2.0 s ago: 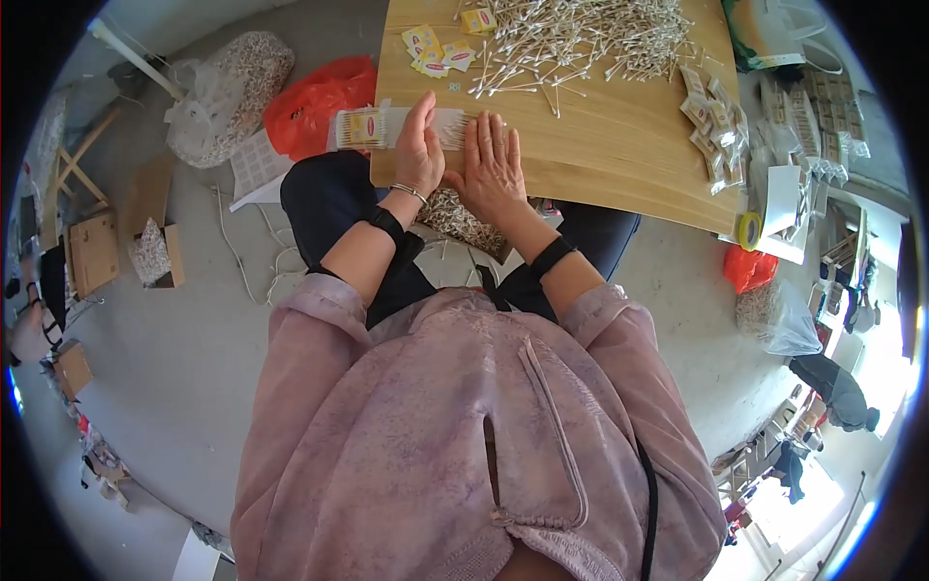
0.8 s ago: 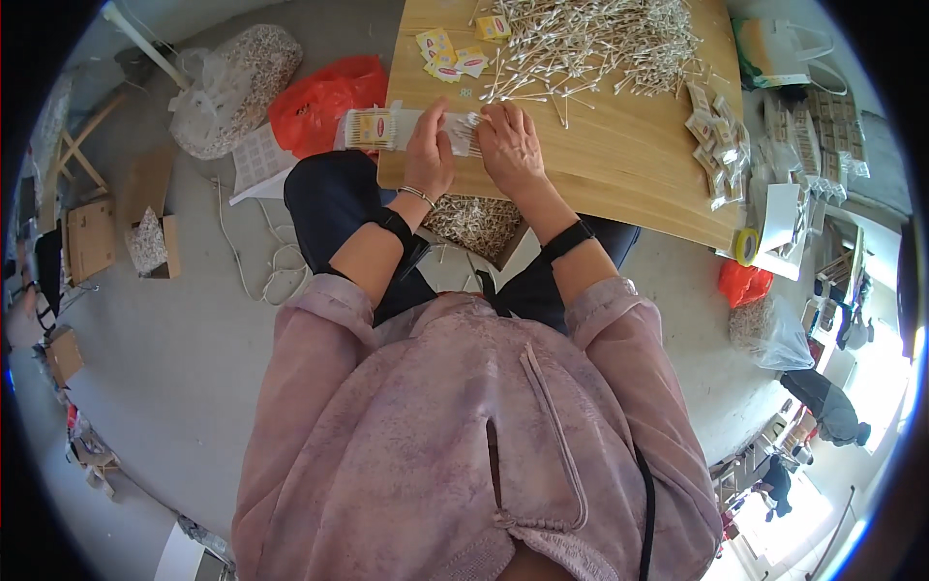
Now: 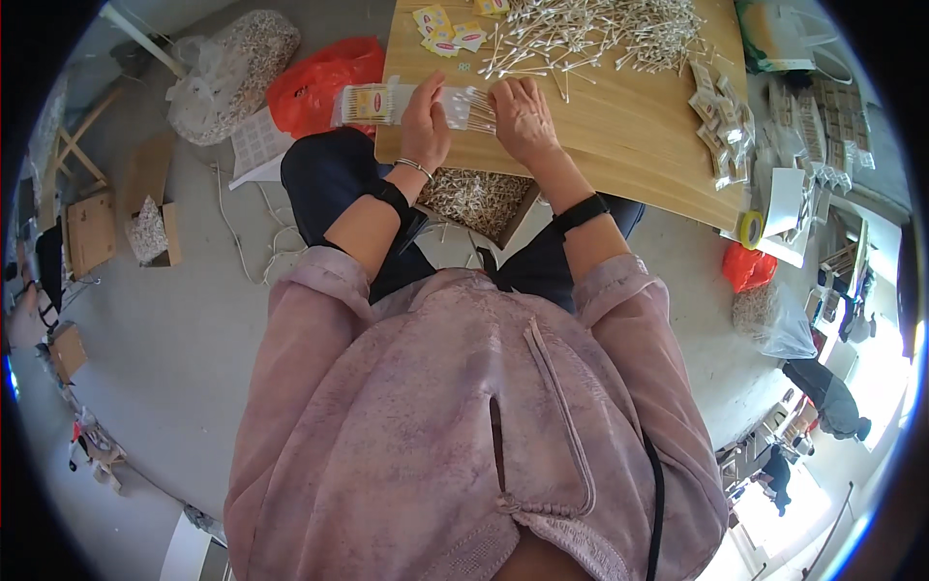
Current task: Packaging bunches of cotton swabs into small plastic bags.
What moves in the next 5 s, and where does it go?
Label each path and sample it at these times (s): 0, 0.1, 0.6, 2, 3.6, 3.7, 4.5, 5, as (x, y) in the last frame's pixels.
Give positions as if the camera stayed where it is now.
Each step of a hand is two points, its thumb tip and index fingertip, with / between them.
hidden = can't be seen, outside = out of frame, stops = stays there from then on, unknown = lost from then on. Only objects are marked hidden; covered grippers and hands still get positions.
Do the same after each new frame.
bunch of cotton swabs: (486, 110) (489, 111) (486, 110) (469, 115) stops
single cotton swab: hidden hidden hidden (524, 76) (534, 97) (534, 95) (469, 85) hidden
left hand: (436, 102)/(441, 76) (433, 94)/(438, 74) (437, 94)/(441, 76) (459, 114)/(462, 96) (449, 110)/(455, 87) (449, 111)/(456, 88) (436, 109)/(435, 73) (440, 108)/(444, 77)
right hand: (494, 107)/(493, 102) (499, 123)/(498, 121) (484, 141)/(501, 99) (521, 90)/(526, 75) (531, 107)/(545, 98) (535, 111)/(550, 103) (497, 103)/(498, 84) (494, 93)/(489, 76)

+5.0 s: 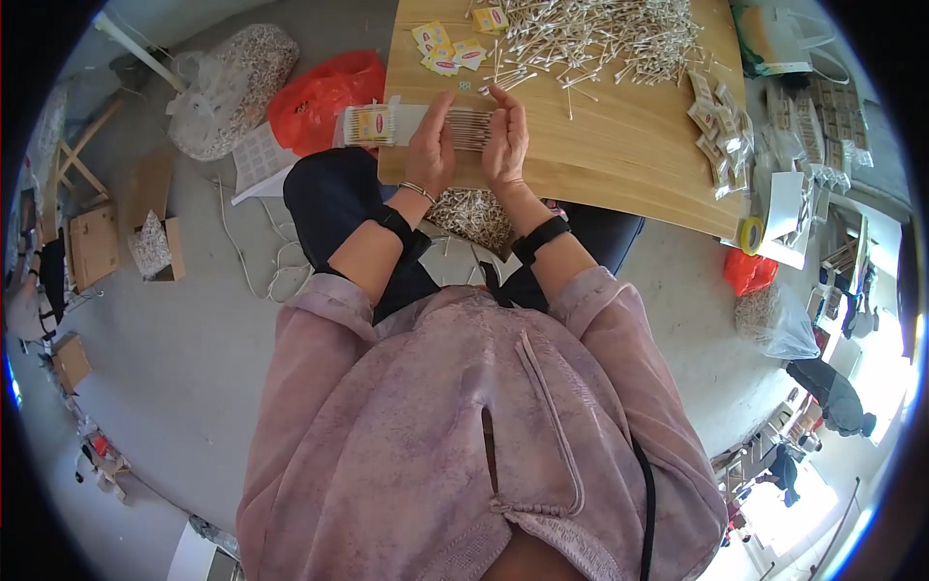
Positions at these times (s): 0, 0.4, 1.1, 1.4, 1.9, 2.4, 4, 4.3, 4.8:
left hand: (443, 125)/(446, 94) (447, 123)/(451, 97) (446, 126)/(452, 98) (446, 125)/(452, 99) (459, 123)/(461, 114) (457, 117)/(456, 116) (485, 118)/(486, 130) (477, 113)/(483, 128) (488, 115)/(495, 133)
right hand: (497, 110)/(491, 92) (512, 111)/(504, 92) (485, 122)/(487, 114) (485, 123)/(489, 114) (489, 121)/(490, 115) (475, 127)/(488, 112) (499, 108)/(494, 113) (503, 104)/(493, 108) (494, 105)/(490, 113)

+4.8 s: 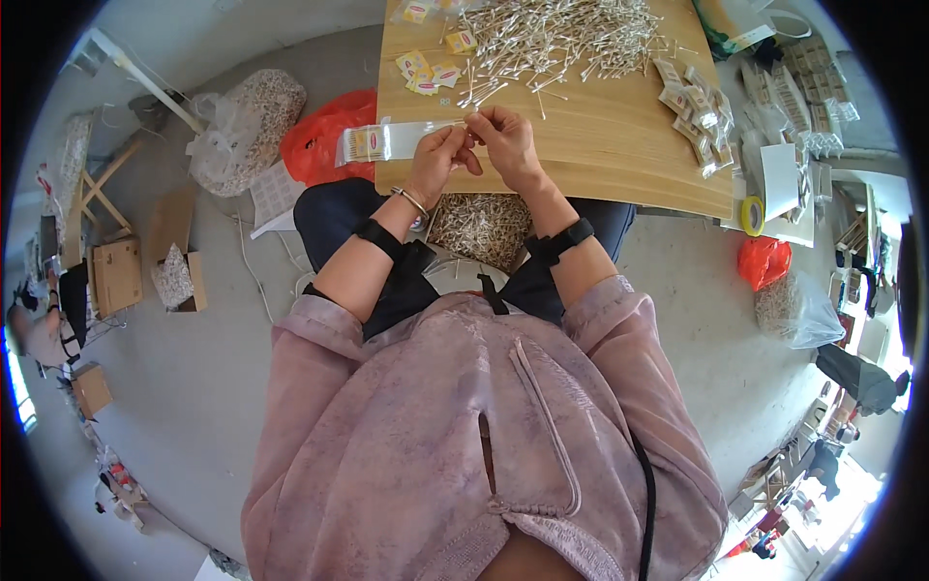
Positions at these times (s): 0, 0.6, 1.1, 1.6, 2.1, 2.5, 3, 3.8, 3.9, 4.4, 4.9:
bunch of cotton swabs: (454, 142) (454, 142) (454, 142) (454, 142) (454, 142) (454, 142) (444, 142) (439, 138) stops
left hand: (463, 127)/(473, 143) (464, 129)/(473, 143) (451, 125)/(461, 147) (451, 131)/(465, 149) (452, 131)/(462, 142) (428, 149)/(417, 122) (432, 145)/(430, 121) (425, 135)/(432, 122) (424, 134)/(433, 123) (406, 126)/(423, 117) (436, 183)/(434, 163)
right hand: (468, 117)/(466, 126) (476, 116)/(470, 126) (459, 170)/(467, 179) (474, 127)/(470, 132) (488, 125)/(481, 129) (489, 180)/(487, 181) (466, 147)/(457, 128) (470, 124)/(464, 110) (469, 124)/(462, 110) (437, 176)/(453, 128) (434, 185)/(451, 125)

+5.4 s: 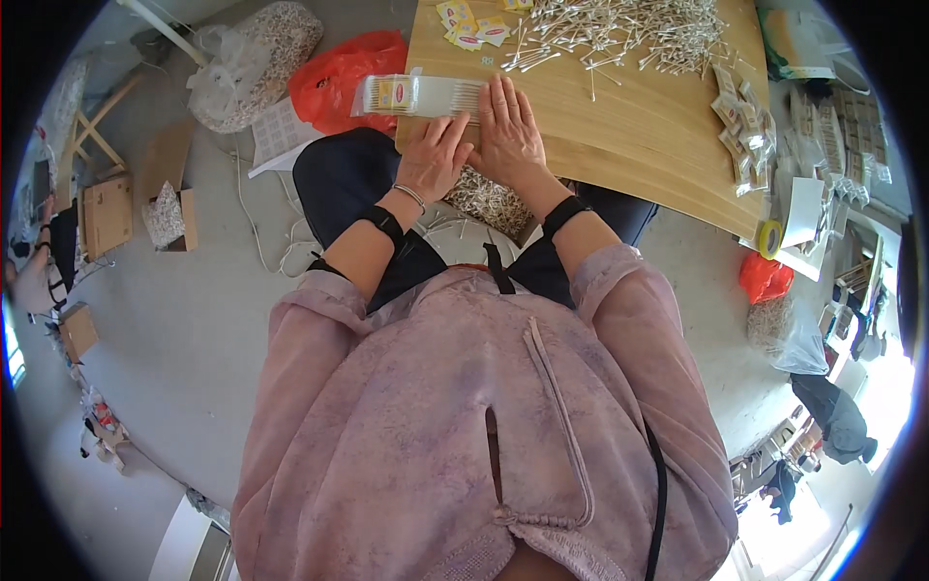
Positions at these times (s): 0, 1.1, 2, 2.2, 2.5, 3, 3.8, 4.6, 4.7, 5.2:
left hand: (467, 146)/(467, 119) (469, 140)/(466, 112) (471, 136)/(468, 104) (470, 134)/(469, 99) (473, 133)/(469, 96) (474, 130)/(469, 94) (452, 127)/(451, 108) (451, 109)/(448, 108) stops

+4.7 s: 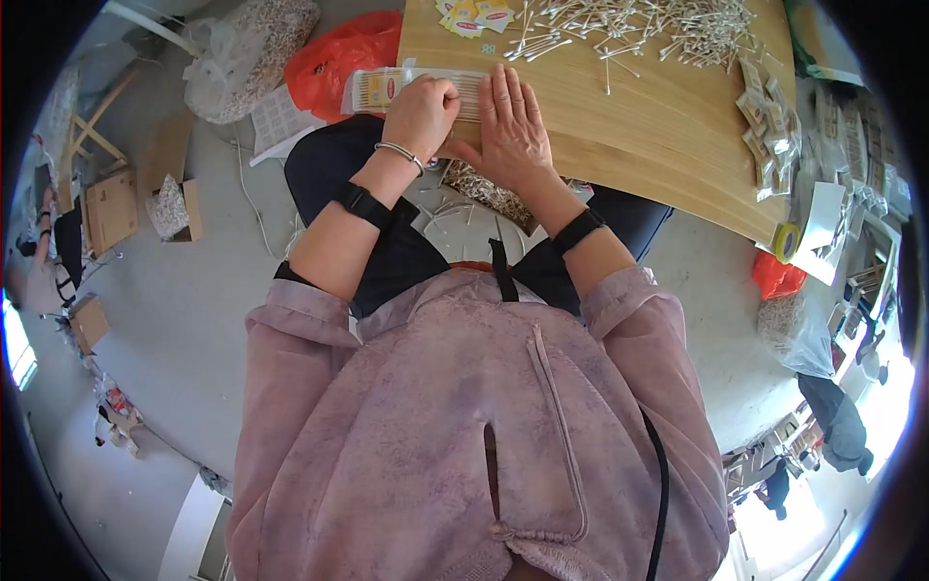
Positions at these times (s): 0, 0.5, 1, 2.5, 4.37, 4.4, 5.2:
left hand: (453, 100)/(450, 96) (449, 100)/(445, 94) (453, 83)/(450, 80) (481, 97)/(474, 65) (449, 102)/(446, 80) (453, 111)/(450, 89) (476, 150)/(469, 111)
right hand: (452, 145)/(490, 79) (448, 139)/(485, 74) (488, 108)/(515, 73) (517, 84)/(531, 86) (455, 139)/(493, 77) (456, 138)/(493, 77) (464, 136)/(492, 76)

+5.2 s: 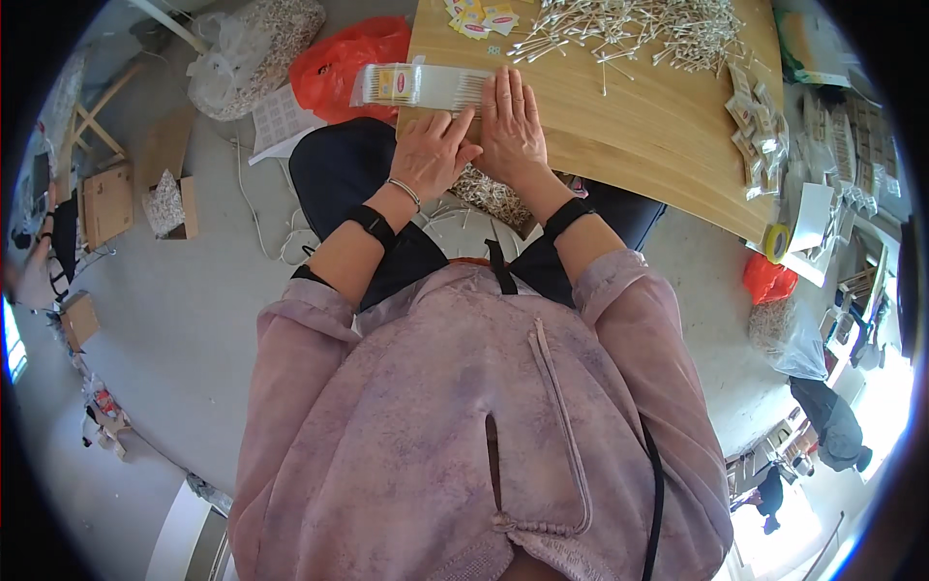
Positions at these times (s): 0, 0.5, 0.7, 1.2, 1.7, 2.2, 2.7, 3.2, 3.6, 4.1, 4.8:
bunch of cotton swabs: (478, 93) (477, 92) (478, 93) (477, 94) (477, 95) (479, 96) (477, 97) (479, 98) (473, 101) (459, 98) (457, 95)
left hand: (477, 149)/(472, 112) (484, 144)/(471, 103) (486, 143)/(470, 100) (489, 137)/(469, 96) (488, 129)/(470, 88) (471, 117)/(469, 78) (471, 114)/(464, 79) (476, 96)/(471, 61) (462, 88)/(466, 62) (444, 80)/(453, 60) (439, 77)/(454, 59)

